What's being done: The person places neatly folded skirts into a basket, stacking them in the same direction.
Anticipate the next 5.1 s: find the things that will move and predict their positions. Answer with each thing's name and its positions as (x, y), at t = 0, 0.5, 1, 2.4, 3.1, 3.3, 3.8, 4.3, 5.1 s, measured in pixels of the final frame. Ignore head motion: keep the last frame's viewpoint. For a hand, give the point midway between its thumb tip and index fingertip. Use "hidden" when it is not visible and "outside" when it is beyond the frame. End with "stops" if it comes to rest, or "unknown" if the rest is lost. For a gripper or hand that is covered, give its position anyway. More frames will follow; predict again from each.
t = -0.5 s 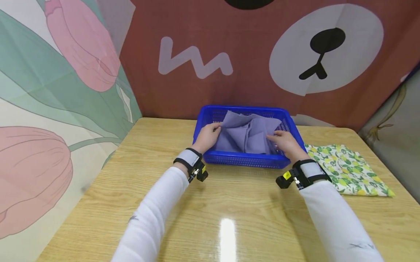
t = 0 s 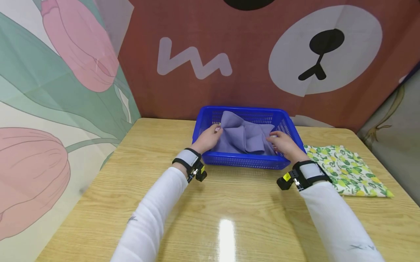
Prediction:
left hand: (224, 127) (227, 135) (228, 139) (203, 163) (197, 177) (194, 181) (191, 193) stops
right hand: (271, 136) (269, 138) (266, 138) (276, 167) (290, 185) (290, 190) (286, 201) (288, 197) (326, 176)

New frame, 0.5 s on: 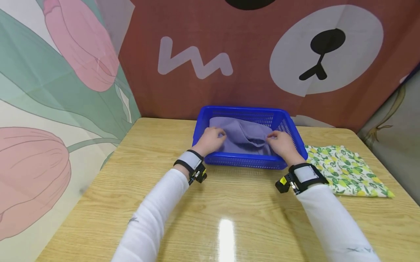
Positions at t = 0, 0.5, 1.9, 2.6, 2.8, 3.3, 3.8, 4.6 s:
left hand: (228, 135) (229, 138) (204, 163) (198, 176) (195, 181) (192, 193) stops
right hand: (270, 138) (267, 138) (277, 167) (291, 185) (291, 190) (287, 201) (288, 197) (327, 176)

